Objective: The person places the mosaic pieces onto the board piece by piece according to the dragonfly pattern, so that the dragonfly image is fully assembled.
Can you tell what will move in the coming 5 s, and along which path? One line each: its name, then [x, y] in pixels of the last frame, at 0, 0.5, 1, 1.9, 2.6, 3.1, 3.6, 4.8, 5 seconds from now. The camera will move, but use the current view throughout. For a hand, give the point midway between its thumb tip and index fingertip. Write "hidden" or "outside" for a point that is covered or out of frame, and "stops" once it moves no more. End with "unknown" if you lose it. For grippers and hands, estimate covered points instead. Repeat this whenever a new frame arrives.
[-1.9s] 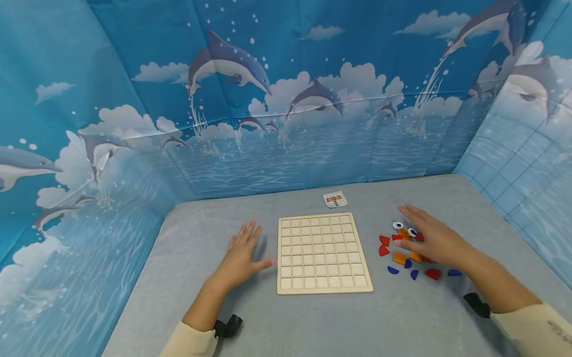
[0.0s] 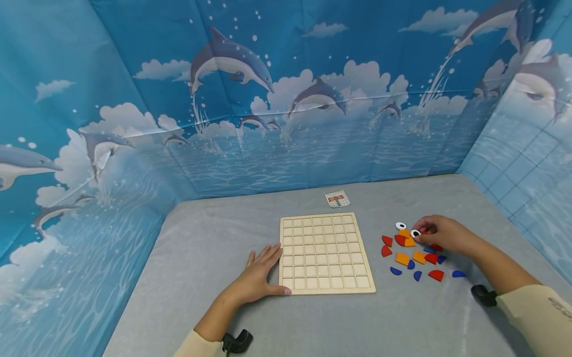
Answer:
white round eye piece: [416, 233] [415, 231] [402, 221] [341, 223] [314, 224] [309, 227] stops
right hand: [421, 237] [422, 234] [408, 225] [351, 224] [322, 225] [318, 229] [316, 230] [349, 208] [366, 208]

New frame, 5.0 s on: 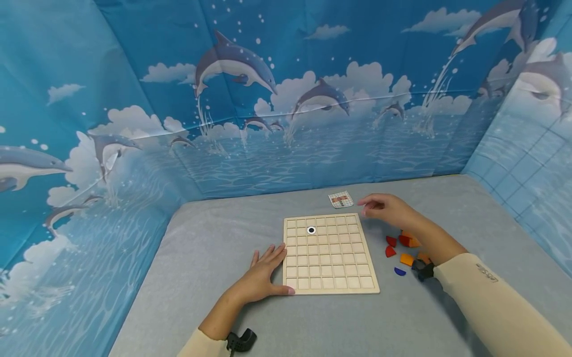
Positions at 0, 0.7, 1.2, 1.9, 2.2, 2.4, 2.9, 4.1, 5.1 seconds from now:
white round eye piece: [404, 226] [404, 226] [403, 226] [404, 226] [404, 226] [402, 225] [381, 218] [323, 220] [321, 228]
right hand: [369, 208] [403, 216] [408, 223] [409, 228] [409, 228] [407, 227] [387, 221] [330, 221] [328, 229]

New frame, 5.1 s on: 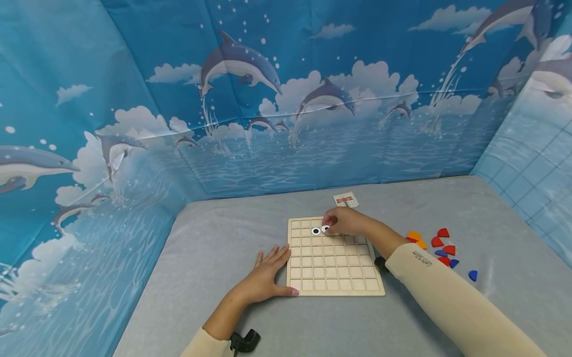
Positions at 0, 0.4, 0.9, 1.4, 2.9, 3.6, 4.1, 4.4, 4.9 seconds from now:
red quarter-circle piece: hidden hidden hidden hidden [396, 242] [396, 242] [397, 242] [387, 238] [354, 234]
right hand: [333, 231] [334, 232] [334, 233] [349, 225] [402, 245] [404, 245] [402, 243] [394, 235] [364, 232]

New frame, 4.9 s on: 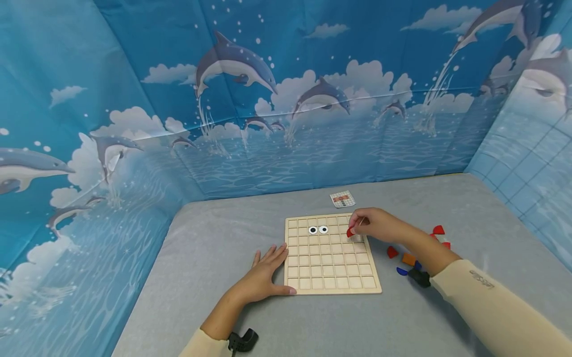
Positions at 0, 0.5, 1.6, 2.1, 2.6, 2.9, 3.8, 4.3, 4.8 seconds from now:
red quarter-circle piece: [350, 232] [326, 236] [314, 240] stops
right hand: [360, 229] [336, 232] [324, 237] [324, 239] [327, 231] [341, 221] [386, 230] [398, 243] [400, 247]

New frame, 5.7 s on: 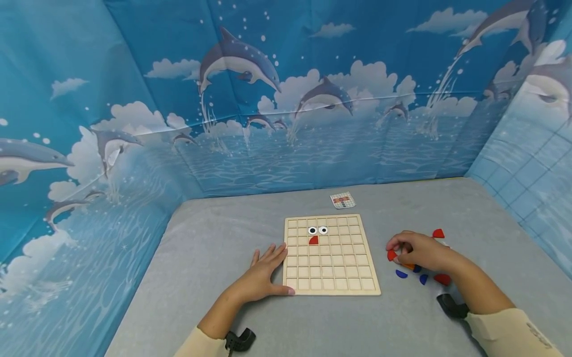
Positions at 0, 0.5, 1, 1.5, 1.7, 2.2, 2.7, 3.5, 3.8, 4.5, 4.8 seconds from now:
red quarter-circle piece: [391, 255] [390, 250] [389, 240] [370, 236] [355, 233] [332, 233] [325, 237] stops
right hand: [399, 256] [397, 253] [396, 242] [378, 236] [364, 234] [343, 233] [335, 236] [333, 240] [333, 240] [356, 220] [386, 212]

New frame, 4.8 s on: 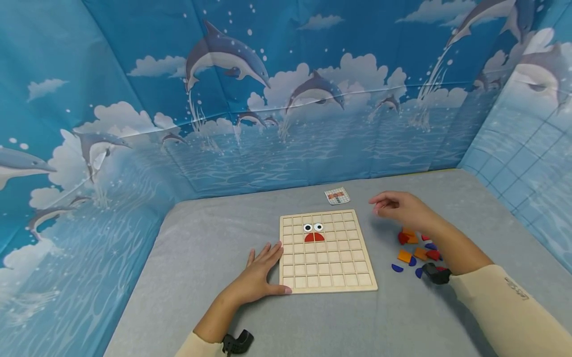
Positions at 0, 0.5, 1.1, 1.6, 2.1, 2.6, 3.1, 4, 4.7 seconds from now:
red quarter-circle piece: [433, 226] [433, 226] [433, 226] [433, 225] [437, 223] [421, 215] [385, 218] [326, 236] [310, 244]
right hand: [381, 206] [421, 209] [440, 223] [442, 227] [443, 228] [426, 218] [392, 217] [335, 234] [317, 243]

